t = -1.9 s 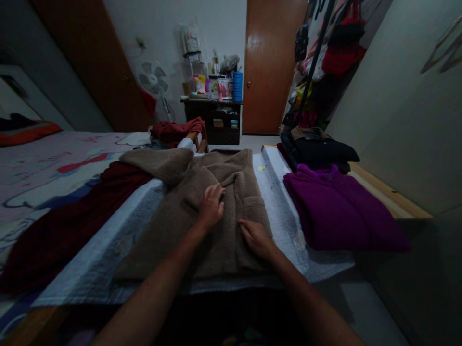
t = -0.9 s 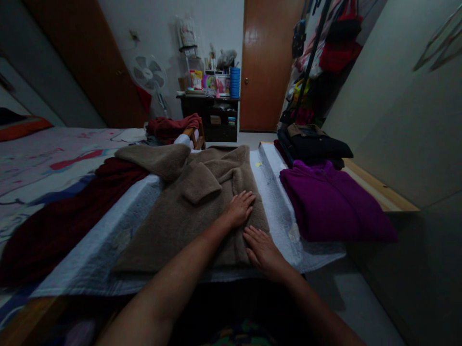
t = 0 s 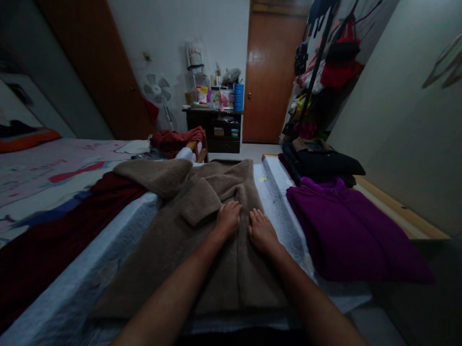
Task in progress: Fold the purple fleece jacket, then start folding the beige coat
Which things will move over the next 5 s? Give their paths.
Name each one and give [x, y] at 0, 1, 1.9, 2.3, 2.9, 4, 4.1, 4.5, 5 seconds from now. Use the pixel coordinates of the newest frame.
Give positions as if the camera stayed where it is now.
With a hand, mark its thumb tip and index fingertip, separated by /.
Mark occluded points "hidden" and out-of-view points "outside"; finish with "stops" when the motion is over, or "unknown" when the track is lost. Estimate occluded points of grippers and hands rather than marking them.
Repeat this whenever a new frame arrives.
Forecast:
beige fleece coat: [205, 226] [209, 214] [205, 209] [205, 209] [205, 214] [206, 209] stops
left hand: [239, 213]/[243, 208] [229, 195]/[232, 191] [237, 191]/[233, 190] [238, 195]/[243, 185] unknown
right hand: [250, 226]/[250, 213] [246, 187]/[244, 180] [237, 173]/[241, 170] [246, 167]/[246, 163] [248, 167]/[248, 167] [244, 172]/[245, 169] stops

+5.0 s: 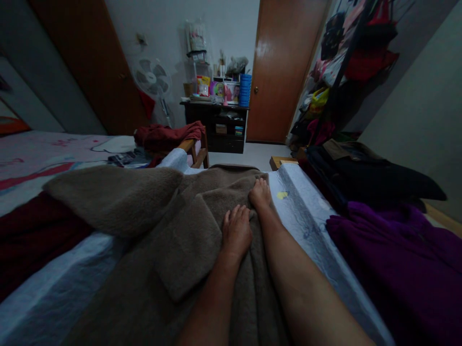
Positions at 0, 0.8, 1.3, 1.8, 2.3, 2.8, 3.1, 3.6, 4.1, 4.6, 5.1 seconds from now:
beige fleece coat: [202, 244] [201, 244] [202, 244] [205, 245] [206, 247] [207, 249] stops
right hand: [257, 187]/[257, 180] [255, 186]/[259, 177] [255, 189]/[258, 179] [260, 195]/[259, 185] [265, 210]/[260, 200] [262, 231]/[261, 217] [262, 244]/[261, 226] [260, 231]/[261, 215] [259, 241]/[258, 226] [257, 263]/[255, 242] [257, 241]/[258, 224]

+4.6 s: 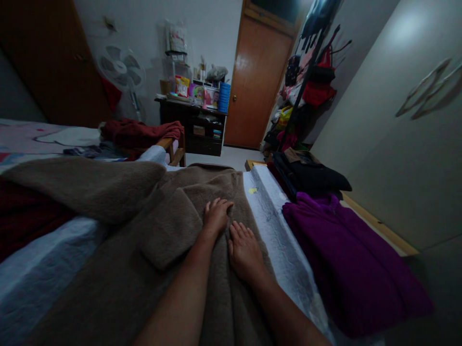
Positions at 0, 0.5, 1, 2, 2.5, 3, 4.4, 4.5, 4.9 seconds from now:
right hand: [229, 240]/[228, 226] [230, 224]/[232, 212] [231, 235]/[231, 225] [235, 247]/[234, 231] [236, 222]/[238, 209] [236, 209]/[237, 199] [231, 189]/[233, 182] [231, 188]/[233, 181] [230, 183]/[234, 177]

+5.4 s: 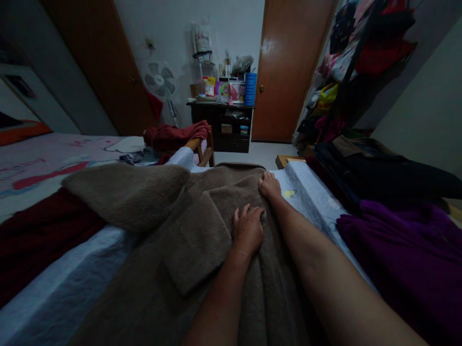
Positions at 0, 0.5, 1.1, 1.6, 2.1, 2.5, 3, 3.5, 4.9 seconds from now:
right hand: [260, 179]/[263, 174] [262, 187]/[265, 178] [265, 201]/[266, 193] [265, 222]/[267, 207] [262, 221]/[267, 207] [262, 236]/[266, 219] [264, 253]/[266, 231] [265, 231]/[268, 215] [257, 187]/[262, 180]

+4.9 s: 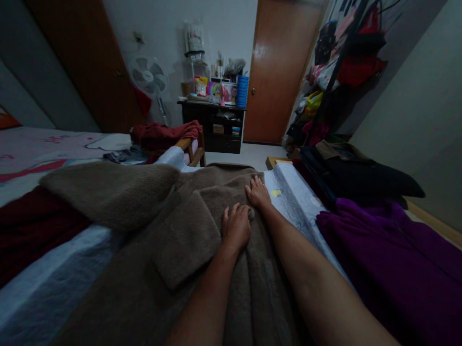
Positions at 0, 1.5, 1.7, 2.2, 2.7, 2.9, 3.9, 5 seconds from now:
beige fleece coat: [201, 240] [203, 242] [205, 241] [205, 241] [204, 246] [204, 249] [196, 269] [192, 297]
left hand: [247, 218]/[252, 211] [246, 219]/[253, 210] [247, 218]/[253, 210] [248, 219]/[252, 209] [247, 218]/[252, 210] [247, 218]/[252, 210] [261, 270]/[266, 252] outside/[275, 310]
right hand: [246, 186]/[252, 180] [250, 189]/[254, 181] [250, 194]/[252, 186] [253, 203]/[253, 195] [254, 221]/[258, 208] [253, 230]/[258, 215] [270, 265]/[265, 245] outside/[272, 317]

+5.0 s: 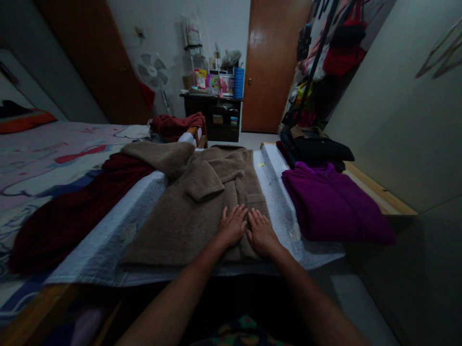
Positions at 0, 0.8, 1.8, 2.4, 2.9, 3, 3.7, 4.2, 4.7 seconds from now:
left hand: [245, 221]/[249, 210] [245, 234]/[248, 225] [242, 244]/[249, 232] [239, 243]/[244, 243] [245, 244]/[244, 244] [245, 244]/[244, 244] [244, 243]/[243, 245] [228, 215]/[232, 209] [209, 194]/[208, 184]
right hand: [248, 230]/[248, 214] [251, 242]/[247, 227] [250, 239]/[246, 233] [254, 240]/[249, 233] [250, 235]/[245, 216] [246, 227]/[243, 211] [234, 198]/[236, 188] [238, 195]/[236, 191] [240, 195]/[237, 191]

